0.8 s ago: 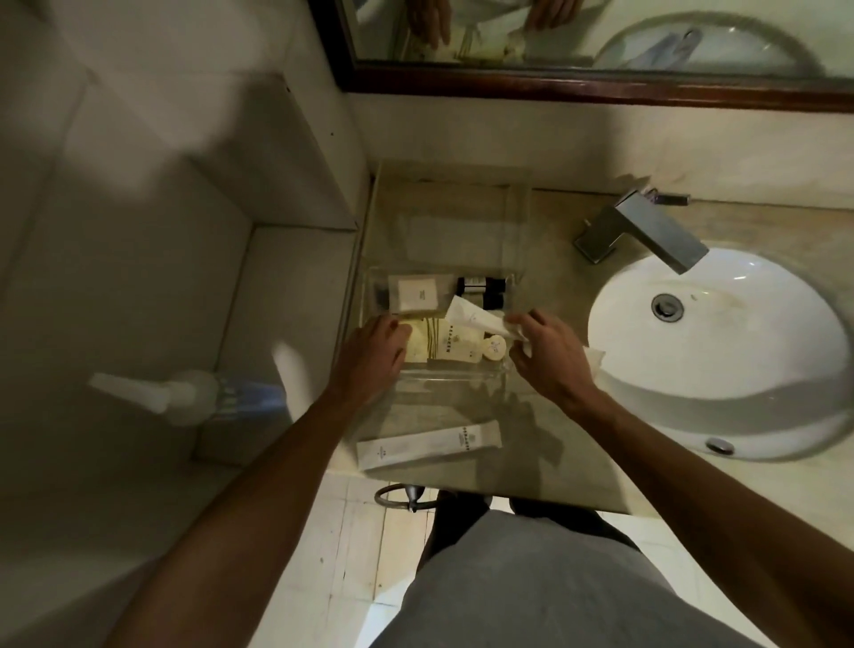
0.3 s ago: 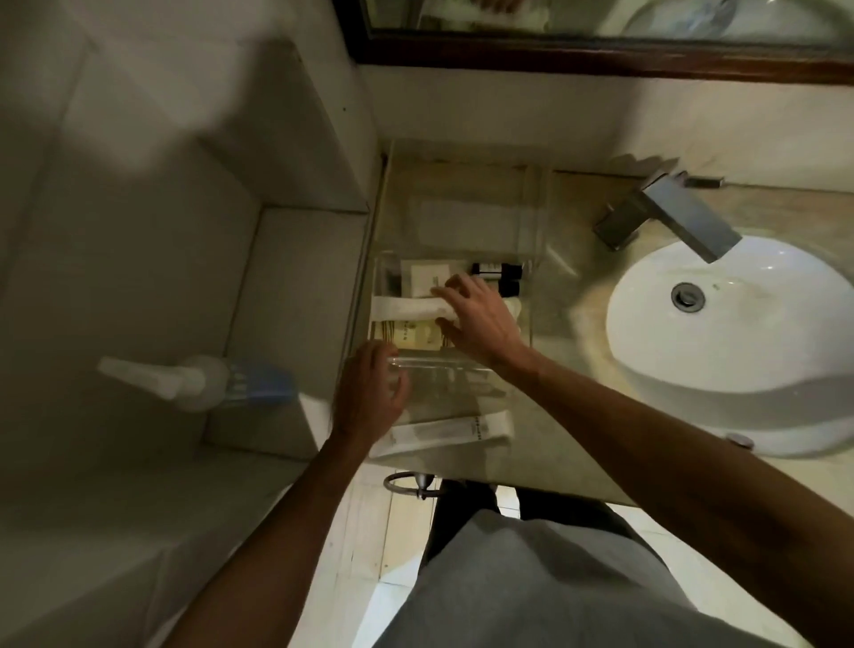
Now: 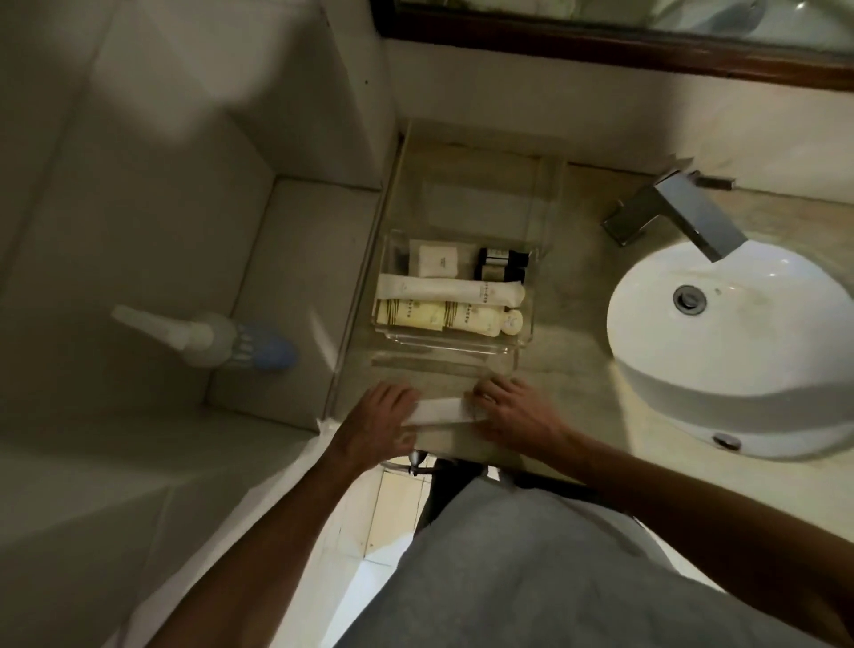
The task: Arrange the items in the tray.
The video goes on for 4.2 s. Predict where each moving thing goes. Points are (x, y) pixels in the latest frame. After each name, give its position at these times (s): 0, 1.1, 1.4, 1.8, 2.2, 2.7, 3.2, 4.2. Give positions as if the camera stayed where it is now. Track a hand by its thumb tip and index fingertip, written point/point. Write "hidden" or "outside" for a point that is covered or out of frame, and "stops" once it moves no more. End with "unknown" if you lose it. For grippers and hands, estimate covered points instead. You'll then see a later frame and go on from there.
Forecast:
long white toiletry packet: (443, 410) (452, 317) stops
clear acrylic tray: (452, 297) (452, 297) (452, 297) (453, 297) (453, 295) (462, 261) (463, 243) (474, 192)
left hand: (416, 440)/(417, 397) (443, 304)/(426, 253) (449, 305)/(430, 252) (401, 350)/(374, 288) (390, 331)/(374, 285) (407, 301)/(386, 249) (398, 283)/(412, 251) (410, 236)/(417, 195)
right hand: (482, 434)/(474, 399) (465, 302)/(493, 260) (463, 303)/(496, 261) (505, 361)/(544, 298) (503, 348)/(532, 294) (506, 311)/(538, 259) (508, 316)/(513, 270) (518, 253)/(538, 198)

